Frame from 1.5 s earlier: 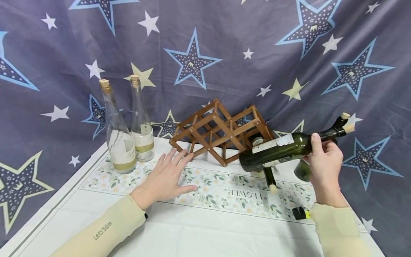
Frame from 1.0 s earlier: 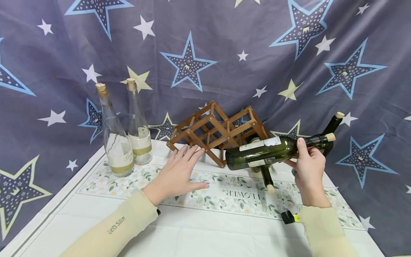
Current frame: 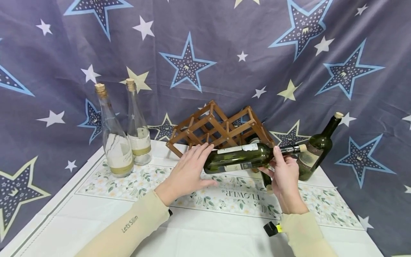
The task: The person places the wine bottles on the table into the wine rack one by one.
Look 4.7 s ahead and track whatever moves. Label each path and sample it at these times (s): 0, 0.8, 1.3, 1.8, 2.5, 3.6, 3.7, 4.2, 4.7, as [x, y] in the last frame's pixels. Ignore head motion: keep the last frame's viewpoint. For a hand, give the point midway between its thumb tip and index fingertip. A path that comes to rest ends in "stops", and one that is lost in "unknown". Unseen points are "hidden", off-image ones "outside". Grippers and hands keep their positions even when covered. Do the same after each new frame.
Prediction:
green wine bottle with white and grey label: [247, 157] [238, 160] [236, 160] [234, 158] [230, 154] [229, 160] stops
left hand: [211, 163] [209, 163] [206, 163] [205, 160] [201, 157] [201, 160] stops
right hand: [268, 147] [257, 149] [253, 149] [250, 150] [247, 160] [248, 160] [247, 161] [245, 163] [245, 163]

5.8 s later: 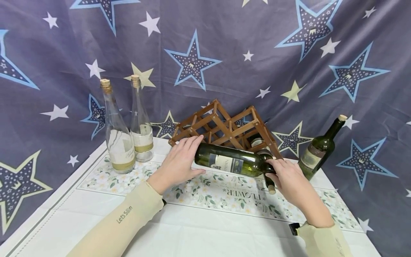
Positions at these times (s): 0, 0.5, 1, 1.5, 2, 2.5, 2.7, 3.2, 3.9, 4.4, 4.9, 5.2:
green wine bottle with white and grey label: [241, 162] [247, 163] [253, 163] [256, 163] [262, 162] [266, 162] [268, 162] [272, 161] [273, 160] [271, 159] [265, 158] [262, 157]
left hand: [200, 154] [201, 153] [200, 154] [197, 157] [194, 159] [191, 161] [190, 162] [187, 165] [185, 167] stops
right hand: [261, 168] [269, 171] [275, 174] [277, 176] [283, 178] [287, 177] [289, 177] [291, 178] [292, 178] [288, 182] [274, 184] [268, 185]

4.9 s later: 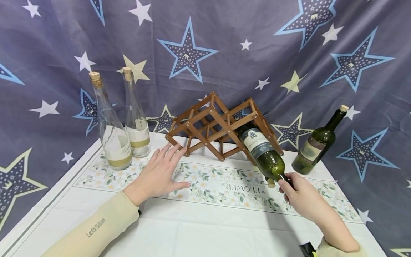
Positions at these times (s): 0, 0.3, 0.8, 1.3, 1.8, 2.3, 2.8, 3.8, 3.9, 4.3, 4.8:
green wine bottle with white and grey label: [263, 152] [260, 151] [256, 147] [252, 141] [250, 138] [248, 135] [247, 133] stops
right hand: [272, 179] [267, 179] [256, 175] [248, 169] [246, 162] [243, 157] [241, 153] [241, 149] [241, 149] [248, 145] [271, 139]

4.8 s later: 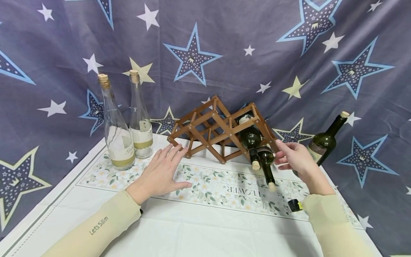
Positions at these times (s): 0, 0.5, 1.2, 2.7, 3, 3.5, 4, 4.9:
right hand: [273, 143] [307, 135] [330, 133] [325, 132] [325, 131] [327, 128] [330, 125] [333, 129]

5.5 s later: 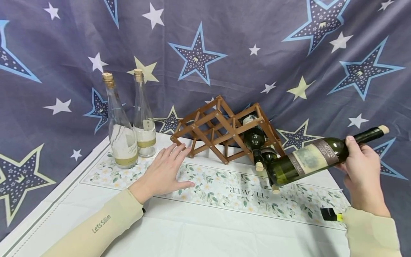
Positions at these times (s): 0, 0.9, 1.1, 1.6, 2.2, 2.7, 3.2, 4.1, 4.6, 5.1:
green wine bottle with cream and brown label: [319, 157] [294, 172] [288, 176] [277, 183] [264, 185] [252, 186] [238, 183] [230, 183] [227, 182] [225, 179]
left hand: [187, 165] [189, 166] [189, 166] [192, 168] [197, 174] [199, 177] [201, 181] [200, 182] [197, 179] [195, 176]
right hand: [338, 138] [312, 154] [307, 158] [297, 168] [287, 174] [275, 176] [260, 175] [250, 175] [252, 178] [256, 185]

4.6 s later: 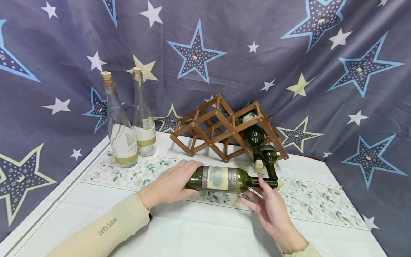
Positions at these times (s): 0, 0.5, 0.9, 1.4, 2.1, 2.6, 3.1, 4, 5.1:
green wine bottle with cream and brown label: [227, 180] [225, 177] [225, 176] [224, 176] [223, 180] [223, 183] [222, 187] [222, 186] [236, 181]
left hand: [197, 177] [195, 175] [194, 174] [193, 173] [193, 175] [193, 177] [193, 180] [193, 175] [186, 165]
right hand: [252, 176] [256, 183] [266, 181] [268, 176] [253, 184] [245, 188] [239, 194] [239, 194] [251, 193]

